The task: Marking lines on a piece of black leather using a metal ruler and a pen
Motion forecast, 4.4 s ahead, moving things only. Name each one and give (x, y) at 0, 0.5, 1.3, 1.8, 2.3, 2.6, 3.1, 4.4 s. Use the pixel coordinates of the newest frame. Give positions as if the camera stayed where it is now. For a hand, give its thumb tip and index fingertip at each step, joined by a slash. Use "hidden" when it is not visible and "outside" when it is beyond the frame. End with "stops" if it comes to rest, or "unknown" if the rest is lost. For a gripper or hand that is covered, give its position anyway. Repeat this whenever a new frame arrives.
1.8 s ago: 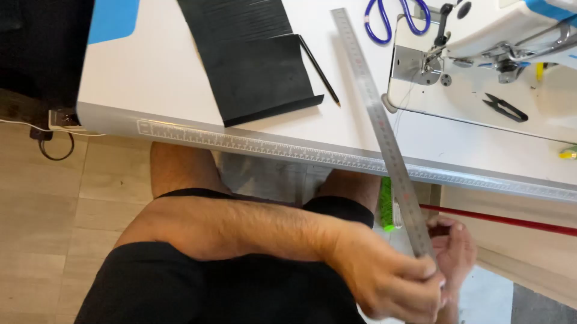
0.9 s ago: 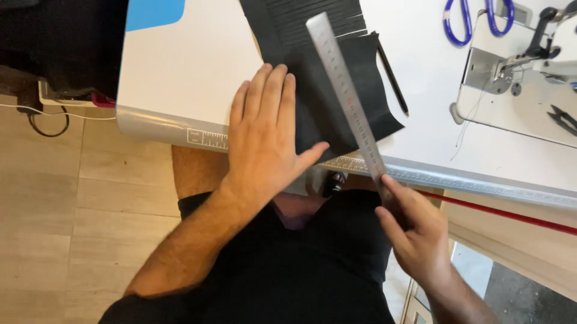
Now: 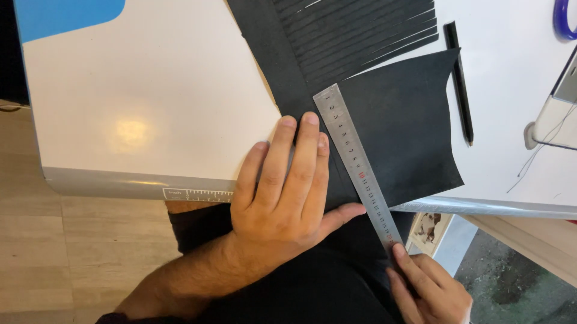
left hand: (368, 216)/(322, 136) (365, 216)/(328, 132) (362, 214)/(331, 129) stops
right hand: (390, 269)/(395, 246) (381, 274)/(386, 248) (380, 275)/(384, 249) (377, 273)/(382, 247) stops

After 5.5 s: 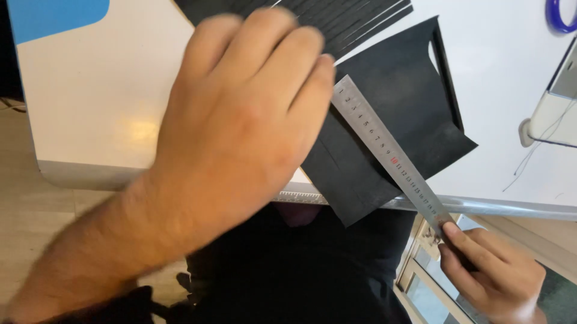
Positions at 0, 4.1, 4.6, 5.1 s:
metal ruler: (417, 191) (409, 148) (339, 110) (329, 101)
black pen: (448, 79) hidden (445, 104) (422, 116)
left hand: (320, 83)/(310, 66) (311, 88)/(327, 36) (314, 84)/(324, 37) (311, 73)/(318, 41)

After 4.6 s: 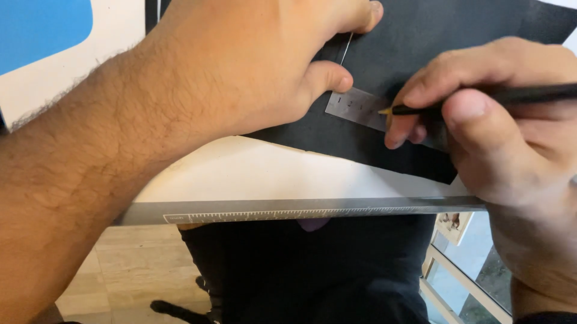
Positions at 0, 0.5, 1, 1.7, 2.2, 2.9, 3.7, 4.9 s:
metal ruler: (374, 112) (360, 102) (355, 104) (351, 107) stops
black pen: (505, 97) (482, 114) (469, 141) (461, 160) (460, 161) stops
left hand: (342, 85)/(353, 29) (338, 72)/(343, 34) (340, 77)/(341, 38) (339, 79)/(341, 39) (339, 82)/(335, 43) stops
right hand: (529, 72)/(488, 79) (390, 105)/(399, 102) (362, 129)/(380, 126) (353, 132)/(373, 132) (353, 133)/(373, 137) stops

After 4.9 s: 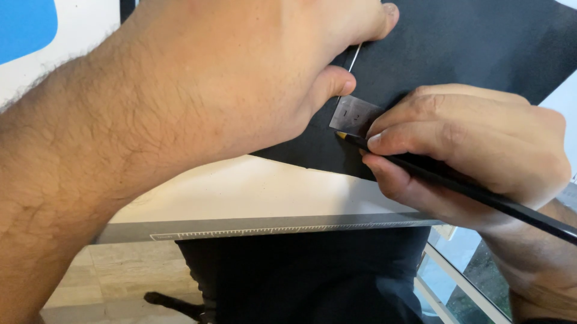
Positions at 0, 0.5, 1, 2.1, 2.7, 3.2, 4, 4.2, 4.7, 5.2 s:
metal ruler: (355, 117) (357, 117) (357, 117) (357, 118) (356, 117) (459, 162) (475, 170) (513, 166) (508, 116) (480, 124)
fringed black leather piece: (377, 65) (378, 65) (378, 65) (378, 66) (377, 67) (374, 72) (377, 68) (372, 74) (366, 118) (353, 132)
black pen: (471, 191) (470, 192) (468, 192) (469, 198) (467, 197) (526, 221) (548, 226) outside outside (564, 182)
right hand: (359, 149)/(374, 158) (362, 149)/(377, 154) (361, 153)/(373, 151) (359, 155)/(370, 152) (361, 156)/(371, 149) (471, 193)/(493, 156) (504, 190)/(526, 167) (532, 199)/(556, 170) (556, 158)/(563, 128) (527, 145)/(535, 131)

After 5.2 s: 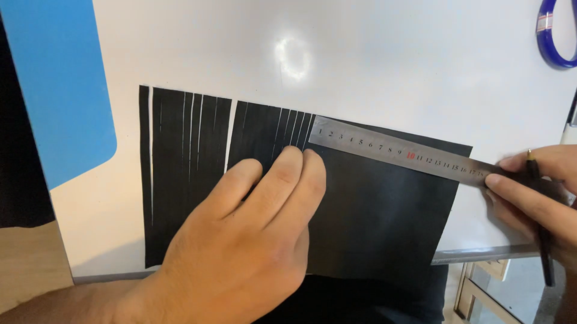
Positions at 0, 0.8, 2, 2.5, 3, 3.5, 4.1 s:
metal ruler: (454, 167) (458, 168) (455, 170) (458, 170) (455, 171) (447, 163) (356, 134)
fringed black leather piece: (307, 198) (301, 191) (295, 193) (293, 191) (293, 193) (290, 194) (280, 185)
black pen: (541, 219) (543, 215) (537, 215) (539, 216) (538, 218) (538, 218) (438, 89)
left hand: (301, 206)/(303, 188) (313, 210)/(315, 180) (323, 209)/(320, 178) (321, 213)/(318, 185) (321, 217)/(318, 184) (317, 215)/(310, 198) (300, 204)/(313, 172)
right hand: (499, 185)/(505, 172) (502, 184)/(504, 163) (501, 198)/(506, 158) (504, 189)/(509, 161) (502, 194)/(504, 165) (498, 192)/(493, 168) (337, 114)/(350, 99)

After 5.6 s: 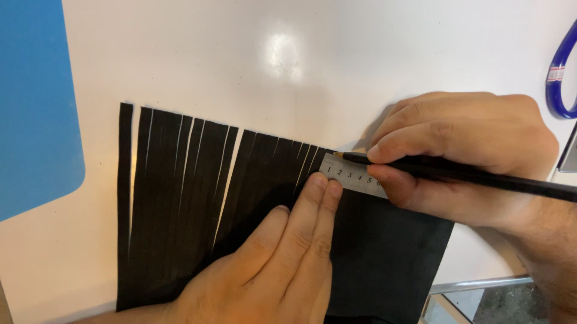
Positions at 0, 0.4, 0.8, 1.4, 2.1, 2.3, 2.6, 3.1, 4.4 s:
metal ruler: (359, 176) (357, 177) (355, 176) (354, 178) (354, 179) (354, 179) (396, 190) (456, 201) (458, 205)
fringed black leather piece: (293, 232) (291, 233) (290, 232) (291, 233) (291, 233) (290, 234) (291, 233) (286, 245) (296, 241)
black pen: (469, 176) (469, 177) (466, 182) (465, 185) (465, 186) (466, 185) (492, 179) (537, 259) (544, 255)
left hand: (326, 249)/(338, 193) (325, 247)/(332, 204) (326, 245)/(333, 203) (329, 244)/(334, 200) (330, 246)/(338, 195) (329, 243)/(339, 196) (330, 255)/(321, 229) (328, 283)/(331, 222) (334, 257)/(312, 247)
right hand: (364, 182)/(373, 168) (374, 183)/(379, 165) (390, 187)/(389, 163) (417, 194)/(405, 163) (444, 206)/(422, 165) (446, 206)/(423, 162) (484, 220)/(454, 167) (489, 226)/(507, 207) (492, 225)/(508, 213)

